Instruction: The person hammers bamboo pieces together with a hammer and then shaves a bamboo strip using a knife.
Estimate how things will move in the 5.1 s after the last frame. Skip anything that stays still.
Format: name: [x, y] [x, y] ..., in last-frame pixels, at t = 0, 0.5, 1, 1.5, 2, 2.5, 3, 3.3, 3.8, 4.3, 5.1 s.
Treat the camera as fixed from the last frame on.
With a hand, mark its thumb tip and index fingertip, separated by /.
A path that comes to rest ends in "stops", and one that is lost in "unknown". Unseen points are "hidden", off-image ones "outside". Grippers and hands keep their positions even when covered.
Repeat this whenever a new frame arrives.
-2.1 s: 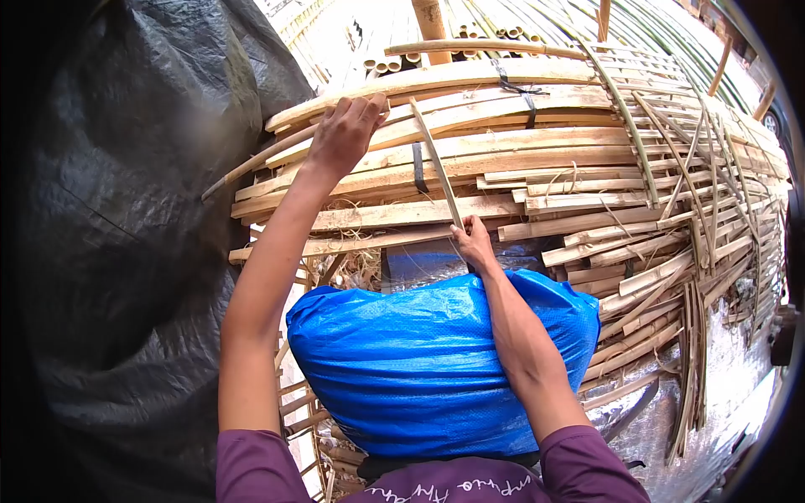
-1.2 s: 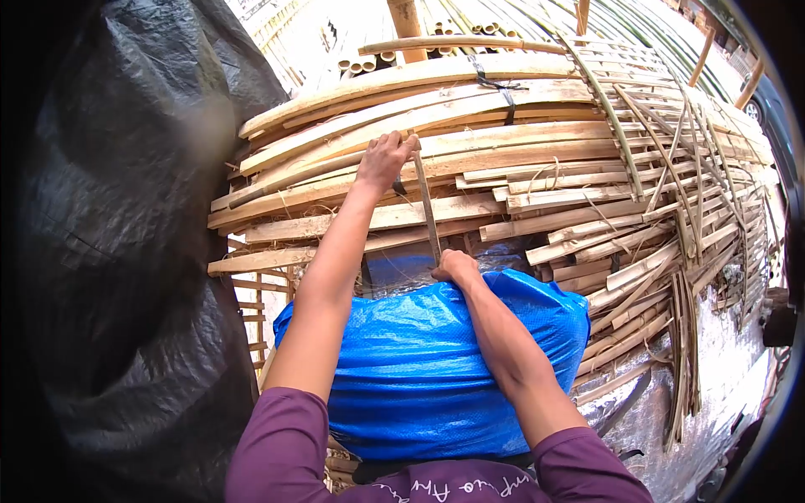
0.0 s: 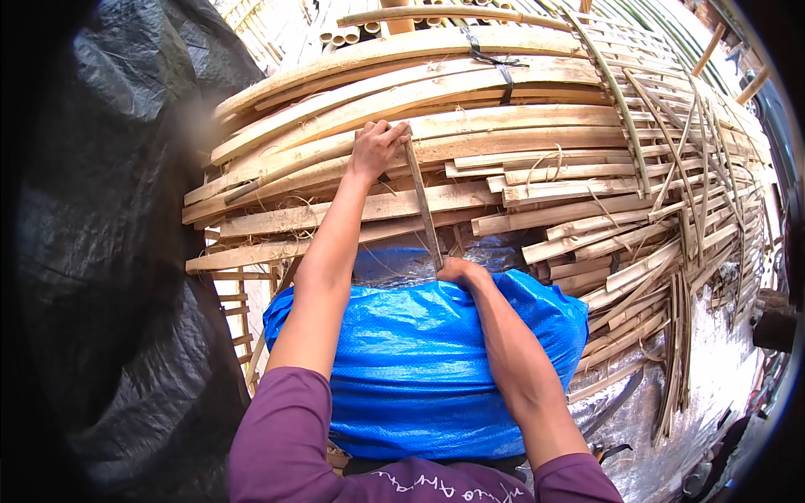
long rounded bamboo stick: [309, 161] [311, 162] [310, 161] [309, 162] [310, 162] [307, 162] [310, 163] [305, 170] [310, 164] [312, 165] [322, 173]
left hand: [407, 139]/[408, 120] [408, 138]/[404, 130] [406, 139]/[401, 131] [406, 140]/[403, 131] [404, 149]/[402, 133] [425, 166]/[398, 133] [418, 169]/[400, 134] [411, 175]/[397, 138] [415, 164]/[398, 132] [408, 166]/[399, 130] [413, 170]/[411, 132]
right hand: [437, 279]/[441, 278] [438, 281]/[443, 281] [436, 284]/[441, 282] [436, 286]/[440, 284] [424, 253]/[439, 243] [424, 247]/[439, 234] [600, 332]/[606, 316] [567, 422]/[573, 416] [548, 418]/[553, 412] [546, 417]/[554, 412] [591, 452]/[604, 452]

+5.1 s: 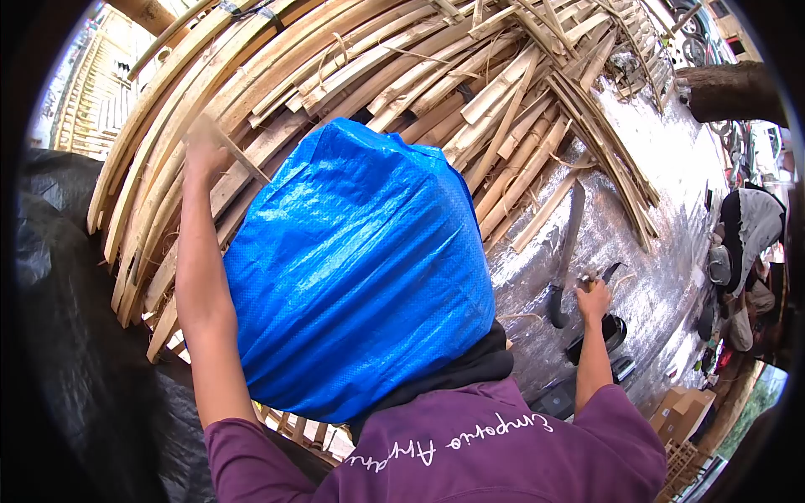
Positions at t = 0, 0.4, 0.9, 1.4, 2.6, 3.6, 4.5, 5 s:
left hand: [223, 146]/[207, 118] [221, 147]/[204, 121] [219, 148]/[202, 121] [216, 148]/[204, 113] [224, 141]/[206, 128] [223, 126]/[205, 117] [197, 123]/[200, 116] [199, 118]/[201, 118]
right hand: [582, 289]/[596, 282] [596, 274]/[604, 268] [586, 243]/[591, 240] [582, 246]/[585, 246] [594, 236]/[594, 237] [289, 84]/[295, 77] [201, 111]/[197, 116] [205, 116]/[199, 118]

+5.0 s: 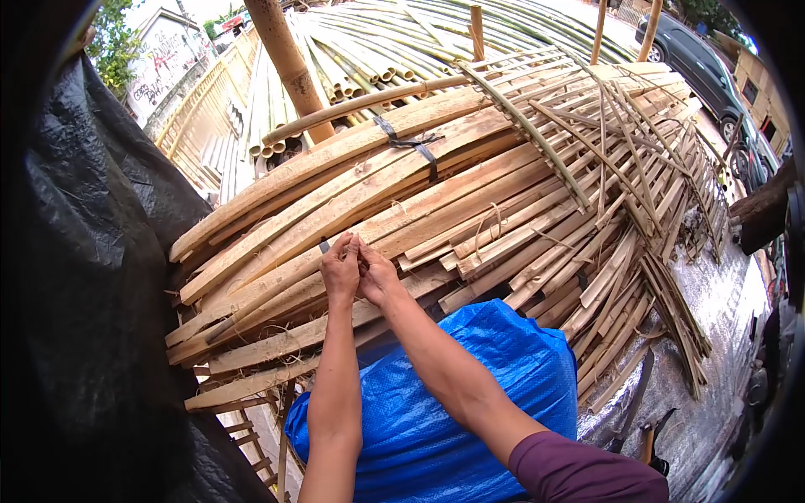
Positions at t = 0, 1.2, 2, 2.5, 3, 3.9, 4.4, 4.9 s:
hammer with wooden handle: [646, 445] hidden [647, 445] [648, 446] [648, 444] [648, 444] [654, 426] [579, 324]
right hand: [362, 239]/[353, 238] [654, 412]/[654, 410] [631, 438]/[637, 435] [629, 439]/[635, 436] [628, 436]/[633, 434] [639, 453]/[654, 448] [653, 422]/[655, 421] [588, 311]/[582, 313]

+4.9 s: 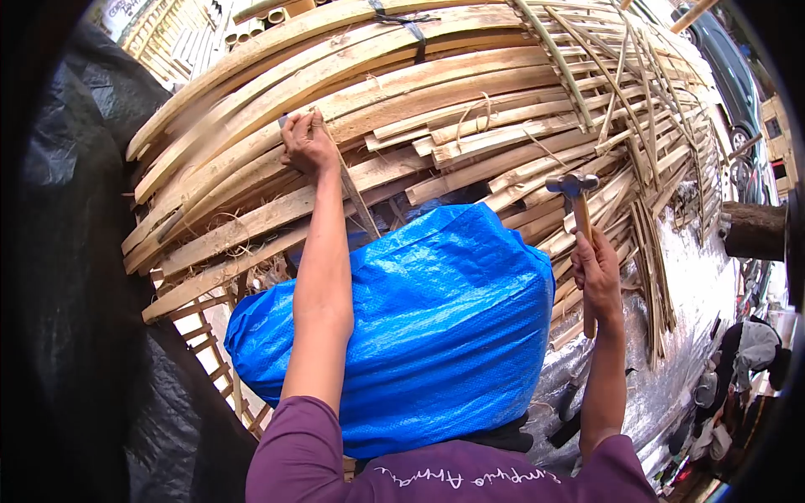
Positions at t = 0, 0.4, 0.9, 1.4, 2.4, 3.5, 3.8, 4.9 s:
flat bamboo strip: [353, 192] [354, 192] [350, 188] [351, 186] [351, 186] [351, 186] [351, 186] [346, 178]
hammer with wooden handle: [585, 245] [374, 108] [344, 117] [337, 122] [335, 120] [333, 115] [340, 121] [366, 130]
left hand: [319, 113]/[312, 115] [319, 112]/[312, 117] [319, 114]/[312, 115] [318, 116]/[311, 116] [317, 116]/[310, 116] [318, 114]/[312, 117] [317, 114]/[312, 116] [322, 144]/[302, 120]
right hand: [580, 235]/[571, 237] [372, 114]/[380, 115] [348, 128]/[354, 124] [341, 134]/[348, 125] [338, 134]/[343, 125] [335, 127]/[342, 124] [343, 136]/[348, 128] [364, 138]/[370, 136]

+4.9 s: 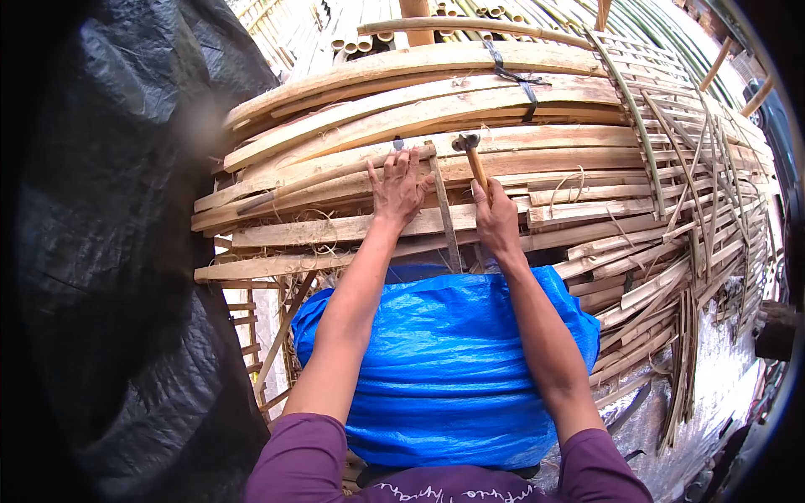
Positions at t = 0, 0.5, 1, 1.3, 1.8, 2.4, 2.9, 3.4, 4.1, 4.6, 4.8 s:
hammer with wooden handle: [479, 177] [476, 180] [475, 183] [474, 182] [449, 167] [449, 163] [447, 156] [452, 166] [451, 165] [445, 175] [453, 160]
left hand: [431, 177]/[418, 149] [420, 153]/[416, 149] [396, 138]/[390, 135] [396, 140]/[391, 142] stops
right hand: [477, 185]/[480, 183] [472, 186]/[475, 187] [471, 187]/[475, 185] [470, 187]/[475, 187] [448, 175]/[455, 173] [448, 174]/[457, 168] [442, 169]/[448, 158] [450, 179]/[457, 176] [443, 177]/[451, 179] [441, 184]/[452, 185] [443, 175]/[451, 176]

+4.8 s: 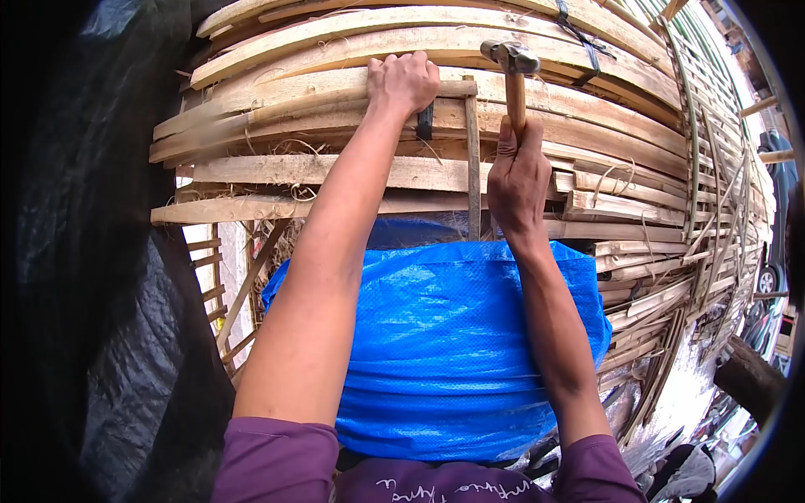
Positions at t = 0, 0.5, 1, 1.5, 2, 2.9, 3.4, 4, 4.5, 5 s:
long rounded bamboo stick: [330, 102] [330, 101] [315, 107] [285, 25] hidden hidden hidden [285, 26] [313, 1] [434, 81]
flat bamboo strip: [473, 167] [473, 164] [470, 175] [526, 177] hidden hidden [551, 81] [477, 111] [583, 120] [596, 182]
hammer with wooden handle: [517, 113] [536, 138] [584, 179] [595, 198] [637, 238] [638, 268] [635, 251] [614, 229] [717, 328] [708, 309]
left hand: [424, 66]/[417, 72] [426, 66]/[418, 72] [455, 98]/[433, 88] [505, 53]/[454, 23] unknown
right hand: [500, 130]/[508, 134] [528, 149]/[532, 157] [581, 184]/[567, 192] [601, 184]/[580, 199] [659, 218]/[640, 227] [678, 242]/[666, 247] [661, 224]/[654, 225] [611, 203]/[608, 201] [742, 306]/[739, 287] [722, 292]/[717, 280]

